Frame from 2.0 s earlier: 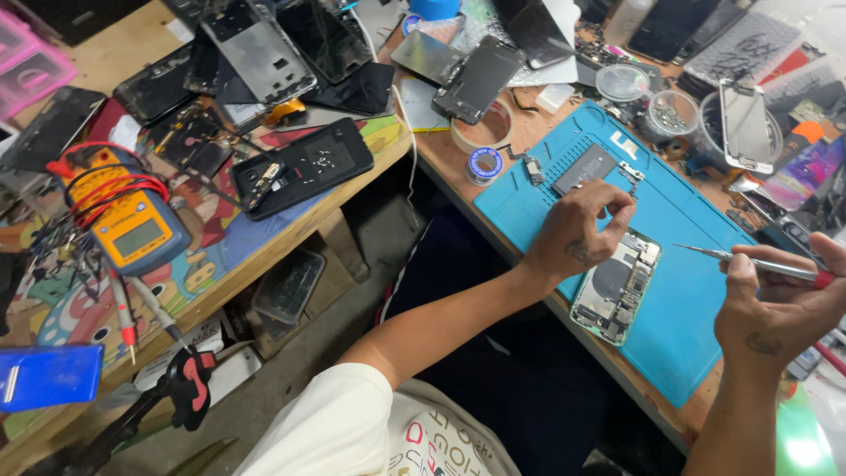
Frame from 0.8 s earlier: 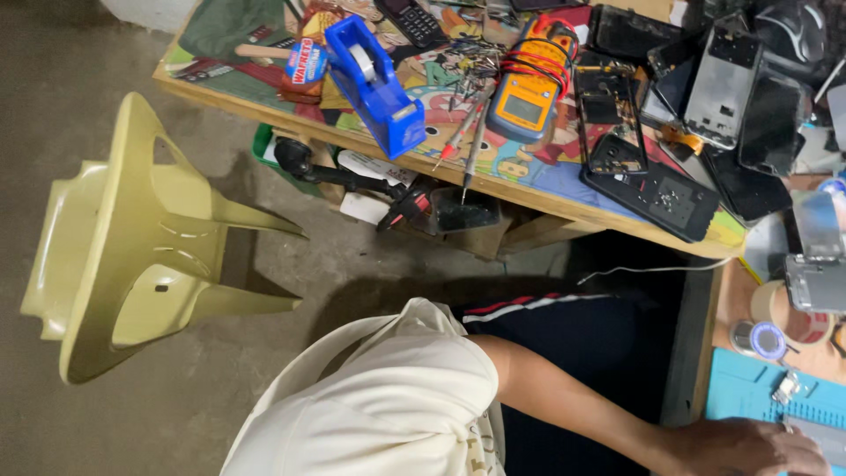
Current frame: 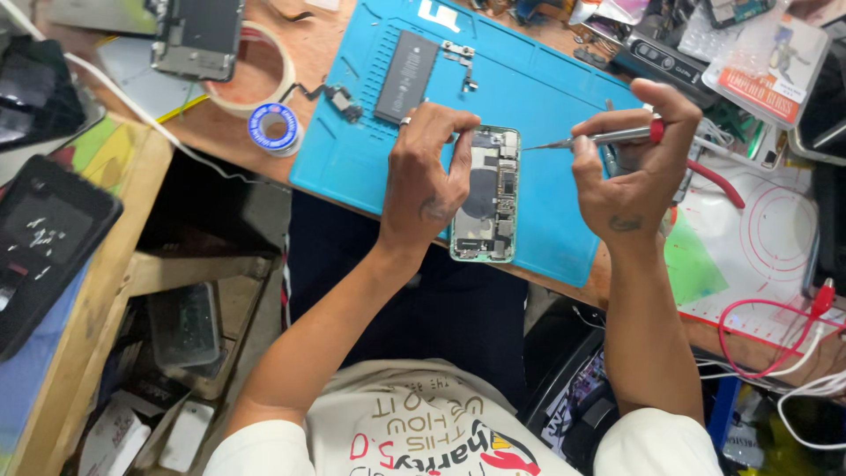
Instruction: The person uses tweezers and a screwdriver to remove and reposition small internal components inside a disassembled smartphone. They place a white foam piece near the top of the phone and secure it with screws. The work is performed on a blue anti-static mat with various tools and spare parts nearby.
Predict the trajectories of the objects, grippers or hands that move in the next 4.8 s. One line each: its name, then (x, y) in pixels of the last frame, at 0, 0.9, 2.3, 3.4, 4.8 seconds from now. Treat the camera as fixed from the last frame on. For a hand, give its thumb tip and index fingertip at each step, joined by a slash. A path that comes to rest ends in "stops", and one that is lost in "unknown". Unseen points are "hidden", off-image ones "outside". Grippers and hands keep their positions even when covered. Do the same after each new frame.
red-capped precision screwdriver: (605, 138) (633, 183) (644, 235) (631, 209) (652, 226)
opened green smartphone body: (485, 194) (545, 190) (550, 225) stops
left hand: (470, 134)/(473, 122) (543, 175)/(551, 164) (551, 219)/(570, 217) (545, 215)/(575, 212) (551, 205)/(576, 188)
right hand: (587, 140)/(638, 102) (613, 184)/(669, 156) (619, 231)/(680, 208) (602, 209)/(662, 178) (618, 213)/(698, 201)

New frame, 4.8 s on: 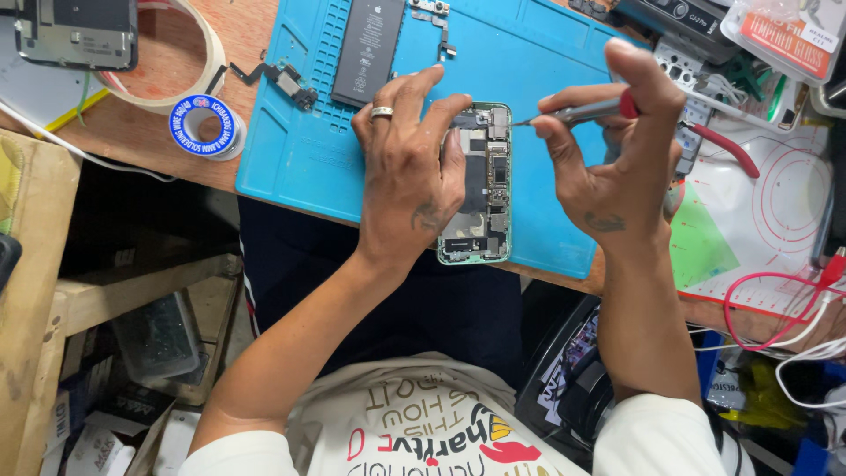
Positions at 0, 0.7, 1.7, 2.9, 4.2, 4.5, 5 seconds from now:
red-capped precision screwdriver: (579, 114) (561, 95) (548, 88) (574, 95) (566, 141) (562, 130) (561, 122)
left hand: (457, 142)/(469, 106) (461, 143)/(469, 112) (462, 143)/(467, 112) (468, 159)/(488, 136) (455, 143)/(475, 94) (456, 157)/(478, 102) (459, 158)/(472, 110)
right hand: (533, 116)/(615, 61) (522, 104)/(597, 46) (503, 95)/(565, 33) (536, 103)/(619, 36) (551, 145)/(567, 72) (548, 144)/(576, 62) (551, 137)/(575, 73)

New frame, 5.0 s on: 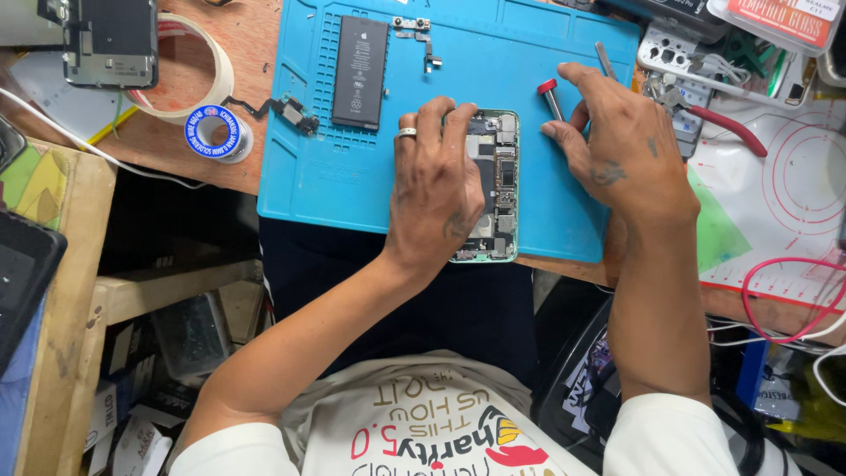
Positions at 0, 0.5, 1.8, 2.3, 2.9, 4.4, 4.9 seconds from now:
flex cable with metal bracket: (419, 29) (419, 29) (419, 29) (439, 24) (469, 39) (498, 128) (496, 129)
left hand: (457, 154)/(466, 109) (454, 141)/(465, 100) (478, 115)/(487, 93) (417, 18)/outside (444, 33)/(443, 24) (479, 125)/(479, 108) (474, 131)/(475, 120)
right hand: (546, 132)/(565, 70) (547, 131)/(564, 75) (548, 126)/(574, 80) (550, 119)/(576, 74) (549, 119)/(573, 73) (541, 119)/(558, 86) (509, 172)/(514, 138)

